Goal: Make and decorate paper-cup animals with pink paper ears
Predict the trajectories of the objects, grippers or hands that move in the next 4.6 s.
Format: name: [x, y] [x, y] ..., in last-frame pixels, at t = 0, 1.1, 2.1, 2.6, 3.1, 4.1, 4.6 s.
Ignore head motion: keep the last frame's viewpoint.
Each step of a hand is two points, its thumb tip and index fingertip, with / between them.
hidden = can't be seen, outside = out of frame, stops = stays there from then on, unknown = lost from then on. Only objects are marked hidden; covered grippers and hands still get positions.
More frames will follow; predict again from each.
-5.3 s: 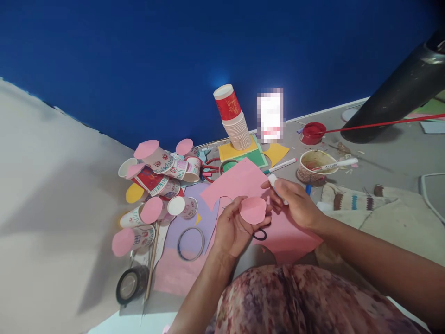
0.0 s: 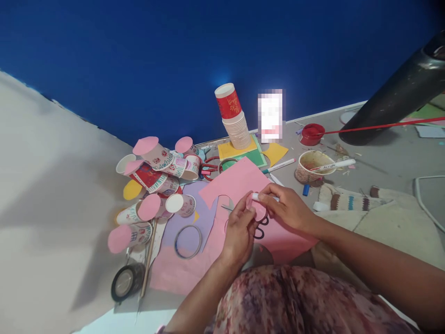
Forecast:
pink paper cone disc: [257, 207] [239, 200] [226, 201] hidden hidden hidden hidden
white and blue glue pen: [260, 197] [264, 188] [261, 194] [277, 193] [282, 187] [280, 196] [286, 187]
white paper cup with house drawings: [181, 204] [181, 204] [178, 209] [215, 210] [247, 198] [233, 193] [246, 207]
left hand: [256, 206]/[254, 192] [227, 194]/[239, 193] [185, 206]/[168, 199] [200, 206]/[205, 194] [245, 207]/[233, 180] [222, 197]/[232, 202] [232, 204]/[241, 206]
right hand: [257, 193]/[261, 202] [264, 186]/[265, 191] [261, 191]/[264, 195] [259, 199]/[268, 199] [267, 197]/[276, 203] [267, 197]/[270, 195] [274, 187]/[277, 192]

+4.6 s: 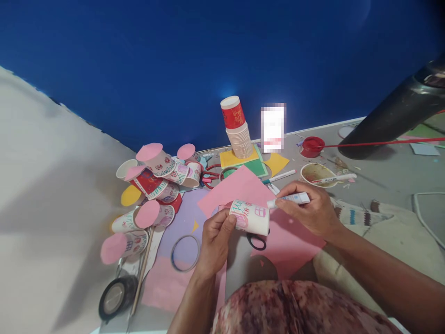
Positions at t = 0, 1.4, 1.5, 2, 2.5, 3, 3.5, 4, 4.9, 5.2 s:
white and blue glue pen: [290, 199] [286, 206] [285, 215] [281, 212] [289, 206] [288, 227] [289, 210] [284, 214] [285, 199] [277, 224]
white paper cup with house drawings: [250, 218] [247, 211] [246, 212] [242, 214] [253, 223] [253, 225] [250, 218] [248, 219] [232, 216] [246, 226]
left hand: [235, 214]/[244, 217] [236, 212]/[246, 220] [235, 212]/[244, 217] [230, 206]/[233, 206] [242, 211]/[247, 209] [245, 211]/[248, 215] [237, 208]/[241, 204] [236, 208]/[241, 204] [217, 207]/[225, 197] [240, 206]/[245, 208]
right hand: [278, 199]/[281, 204] [274, 206]/[277, 207] [269, 214]/[272, 213] [266, 214]/[268, 213] [276, 206]/[282, 208] [272, 234]/[276, 230] [275, 209]/[280, 212] [272, 217]/[277, 216] [274, 198]/[279, 202] [262, 227]/[265, 225]

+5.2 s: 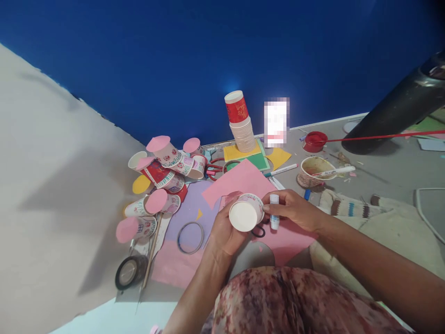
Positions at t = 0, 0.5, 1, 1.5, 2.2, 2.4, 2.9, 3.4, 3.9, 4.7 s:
pink paper cone disc: hidden [235, 199] [235, 198] [234, 196] [235, 198] [234, 197] [235, 195] [236, 193] [237, 190] [239, 188]
white and blue glue pen: [275, 211] [290, 189] [285, 193] [278, 206] [278, 208] [274, 213] [272, 215] [266, 222] [261, 235] [263, 232]
white paper cup with house drawings: [246, 212] [264, 186] [258, 191] [252, 195] [251, 196] [250, 197] [252, 196] [252, 198] stops
left hand: [241, 194]/[246, 196] [221, 196]/[222, 198] [226, 198]/[227, 203] [232, 201]/[234, 207] [234, 191]/[234, 190] [232, 188]/[240, 187] [231, 188]/[241, 187] [243, 196]/[243, 186] [240, 196]/[239, 184] [237, 194]/[241, 184]
right hand: [261, 212]/[264, 212] [279, 182]/[281, 185] [271, 196]/[278, 203] [264, 204]/[271, 211] [263, 205]/[268, 211] [262, 207]/[267, 214] [263, 208]/[266, 215] [262, 214]/[263, 219] [260, 223]/[263, 231] [262, 223]/[263, 229]

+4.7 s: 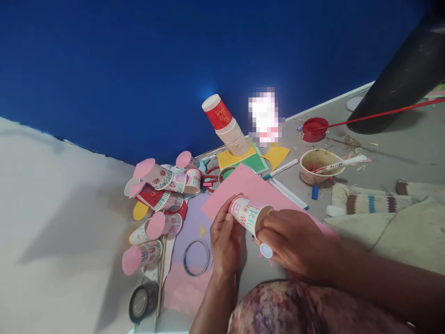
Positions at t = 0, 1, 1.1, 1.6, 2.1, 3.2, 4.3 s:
pink paper cone disc: [233, 203] [228, 214] [229, 214] [227, 219] [227, 221] [233, 221] [232, 220]
white and blue glue pen: [266, 250] [280, 229] [279, 227] [278, 229] [278, 230] [275, 223] [276, 219]
left hand: [231, 211]/[235, 197] [226, 216]/[229, 202] [227, 215]/[231, 202] [225, 217]/[228, 207] [225, 216]/[228, 209] [229, 221]/[228, 210] [231, 222]/[229, 207]
right hand: [264, 239]/[266, 247] [260, 229]/[265, 233] [259, 227]/[265, 231] [259, 229]/[264, 235] [259, 231]/[264, 235] [263, 220]/[269, 219] [262, 222]/[267, 221]

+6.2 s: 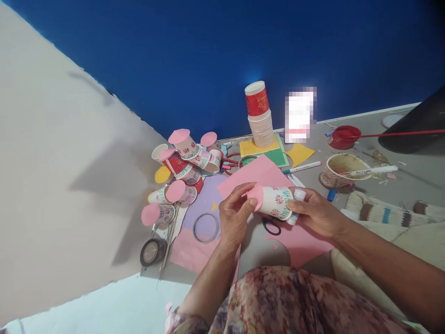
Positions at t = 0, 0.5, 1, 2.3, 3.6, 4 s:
pink paper cone disc: [255, 197] [260, 193] [211, 182] [203, 183] hidden hidden
white paper cup with house drawings: [275, 202] [279, 201] [217, 190] [209, 192] hidden hidden
left hand: [257, 197]/[255, 186] [278, 219]/[249, 174] [222, 188]/[196, 169] [217, 194]/[195, 176] [218, 181]/[219, 173] [218, 182]/[218, 173]
right hand: [286, 204]/[282, 206] [291, 200]/[284, 203] [286, 191]/[287, 203] [287, 191]/[290, 203] [283, 193]/[287, 204] [283, 194]/[285, 205]

